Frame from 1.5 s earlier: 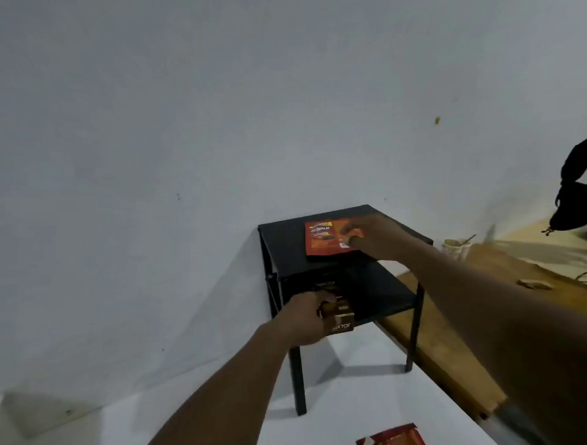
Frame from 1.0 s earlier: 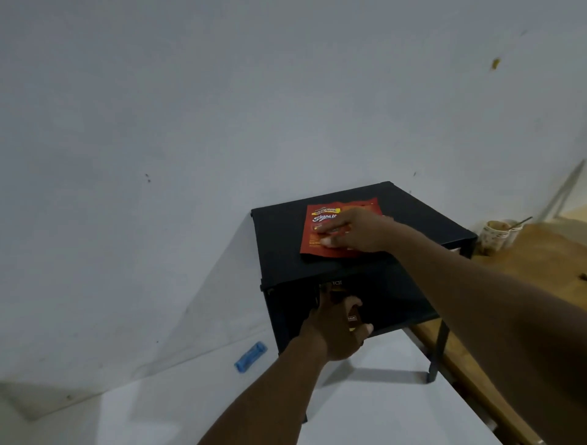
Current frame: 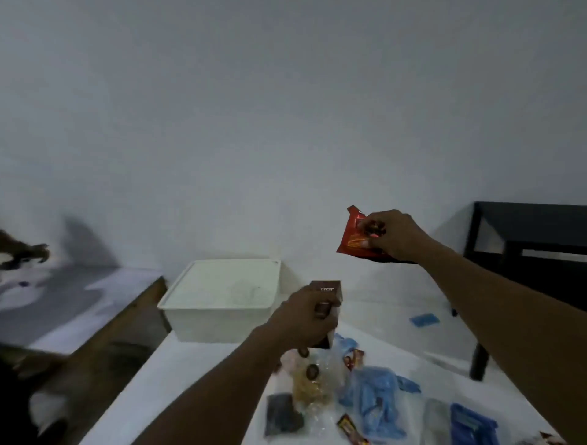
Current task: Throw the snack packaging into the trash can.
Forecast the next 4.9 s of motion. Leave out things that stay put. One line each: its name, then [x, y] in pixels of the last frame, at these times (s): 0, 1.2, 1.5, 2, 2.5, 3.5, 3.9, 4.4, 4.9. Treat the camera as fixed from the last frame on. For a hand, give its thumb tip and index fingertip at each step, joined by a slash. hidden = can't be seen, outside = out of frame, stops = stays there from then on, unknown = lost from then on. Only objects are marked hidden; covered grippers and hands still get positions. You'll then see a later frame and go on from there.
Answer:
red snack pouch: [363, 239] outside outside hidden hidden hidden hidden hidden hidden
brown snack box: [325, 310] outside outside hidden hidden hidden hidden hidden hidden
red and white wafer box: outside outside outside outside outside outside [541, 440] [524, 429] [535, 386]
left hand: [335, 317]/[339, 308] outside outside outside [279, 421]/[281, 424] outside outside/[542, 418] outside [578, 412]/[577, 408]
right hand: [362, 248]/[359, 231] outside outside outside [322, 412]/[314, 409] outside outside outside outside

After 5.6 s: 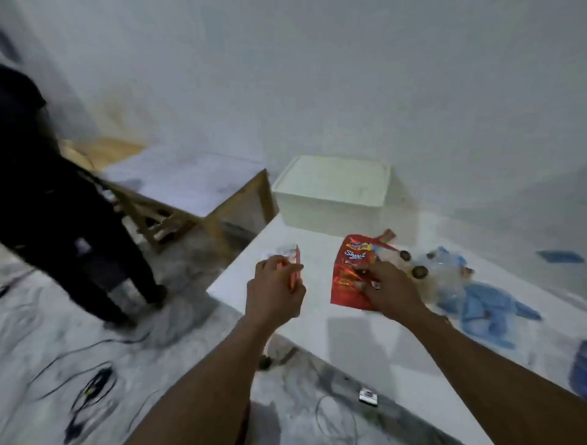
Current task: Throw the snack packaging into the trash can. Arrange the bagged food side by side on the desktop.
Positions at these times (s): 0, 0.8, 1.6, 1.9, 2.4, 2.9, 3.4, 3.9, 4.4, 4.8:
red snack pouch with torn top: [356, 273] [212, 392] [211, 411] [211, 411] hidden hidden hidden hidden hidden hidden
red and white wafer box: [288, 266] [176, 392] hidden hidden hidden hidden hidden hidden hidden hidden
clear bag of orange snacks: [423, 273] [423, 273] [423, 273] [423, 273] [423, 273] [423, 273] [425, 265] [517, 188] [527, 187] [538, 190]
left hand: [300, 286]/[300, 268] [186, 398]/[187, 395] [175, 369]/[181, 371] [176, 311]/[180, 314] [319, 247]/[320, 245] [406, 262]/[408, 256] [443, 245]/[438, 235] [517, 157]/[508, 160] [525, 146]/[526, 153] [544, 146]/[534, 157]
right hand: [355, 287]/[353, 270] [214, 387]/[211, 391] [197, 367]/[197, 370] [187, 310]/[187, 312] [355, 265]/[350, 266] [492, 290]/[482, 293] [458, 262]/[460, 263] [566, 168]/[558, 180] [580, 156]/[567, 170] [569, 151]/[564, 162]

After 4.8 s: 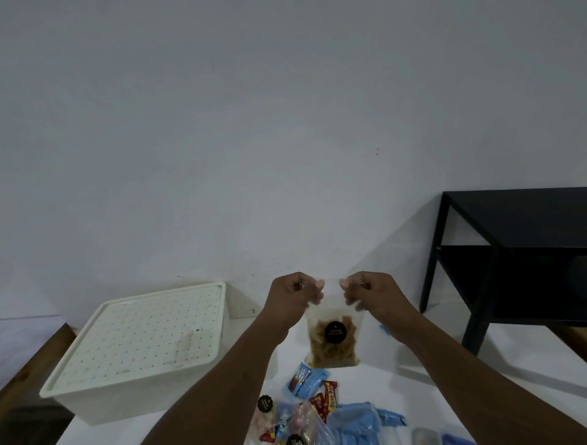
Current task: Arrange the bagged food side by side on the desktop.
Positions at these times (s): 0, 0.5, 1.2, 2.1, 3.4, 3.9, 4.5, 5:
clear bag of orange snacks: [334, 332] [317, 329] [288, 325] [245, 342] [276, 319] [293, 308] stops
clear bag of pink snacks: [262, 413] [262, 413] [262, 413] [262, 413] [262, 413] [261, 417] [259, 422] [264, 358]
left hand: [322, 282]/[319, 291] [311, 281]/[311, 287] [280, 283]/[281, 291] [244, 295]/[249, 312] [270, 318]/[276, 312] [287, 311]/[288, 301] [272, 394]/[269, 380] [261, 339]/[255, 349]
right hand: [342, 281]/[344, 291] [323, 281]/[325, 287] [296, 279]/[299, 288] [263, 294]/[261, 299] [292, 304]/[293, 304] [304, 303]/[301, 298] [288, 400]/[296, 404] [273, 344]/[280, 338]

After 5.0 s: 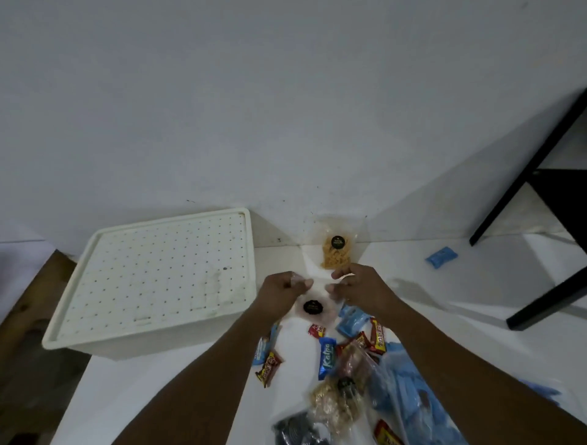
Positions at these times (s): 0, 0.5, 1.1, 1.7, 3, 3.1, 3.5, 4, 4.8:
clear bag of pink snacks: [315, 305] [336, 285] [331, 297] [336, 291] [353, 294] [350, 295] [375, 290] [400, 272] [377, 240]
left hand: [311, 283]/[303, 295] [325, 248]/[322, 253] [331, 248]/[330, 257] [318, 238]/[318, 244] [335, 253]/[343, 264] [338, 251]/[346, 265] [364, 250]/[367, 260] [373, 265]/[387, 257] [360, 269]/[359, 265]
right hand: [327, 291]/[333, 282] [362, 250]/[358, 252] [348, 252]/[346, 262] [338, 240]/[341, 250] [359, 234]/[358, 247] [360, 230]/[361, 244] [395, 243]/[381, 233] [413, 241]/[418, 234] [391, 256]/[386, 256]

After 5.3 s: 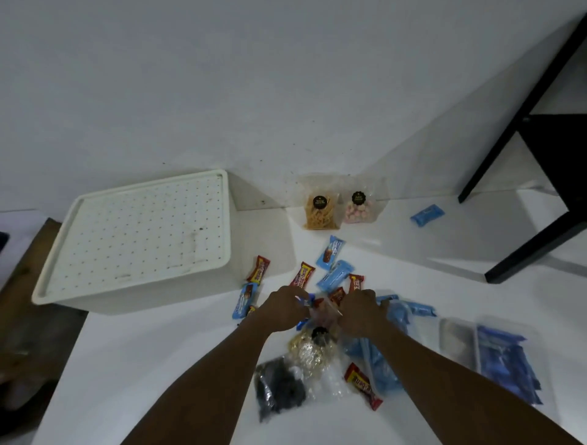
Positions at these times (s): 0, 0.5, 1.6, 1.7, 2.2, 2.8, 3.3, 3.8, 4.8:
clear bag of beige snacks: [315, 341] [304, 278] [286, 260] [289, 261] [284, 258] [283, 261] [290, 258] [298, 260] [359, 240]
left hand: [309, 313]/[306, 302] [294, 260]/[292, 261] [282, 226]/[285, 230] [285, 225]/[287, 229] [271, 219]/[271, 227] [275, 219]/[277, 230] [277, 223]/[287, 239] [299, 235]/[302, 243] [344, 224]/[359, 217]
right hand: [338, 319]/[344, 312] [316, 266]/[320, 267] [311, 225]/[306, 233] [308, 223]/[304, 233] [296, 215]/[293, 230] [304, 215]/[304, 228] [304, 216]/[297, 221] [308, 219]/[305, 211] [376, 208]/[380, 207]

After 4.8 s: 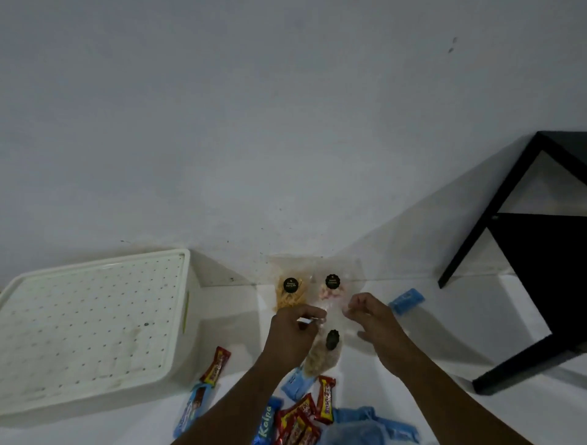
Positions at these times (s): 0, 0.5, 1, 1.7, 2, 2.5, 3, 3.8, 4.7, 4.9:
clear bag of beige snacks: [326, 344] [338, 298] [334, 303] [334, 303] [334, 303] hidden hidden hidden hidden hidden
left hand: [309, 326]/[324, 319] [320, 303]/[320, 288] [252, 441]/[249, 421] outside outside [171, 377]/[168, 384] [167, 361]/[180, 367] [155, 364]/[168, 365] [117, 362]/[147, 386] [141, 388]/[151, 404]
right hand: [343, 310]/[348, 309] [352, 289]/[350, 278] [287, 400]/[284, 406] outside outside/[225, 444] [213, 390]/[223, 392] [218, 361]/[212, 378] [208, 348]/[197, 364] [182, 360]/[174, 375] [185, 352]/[188, 354]

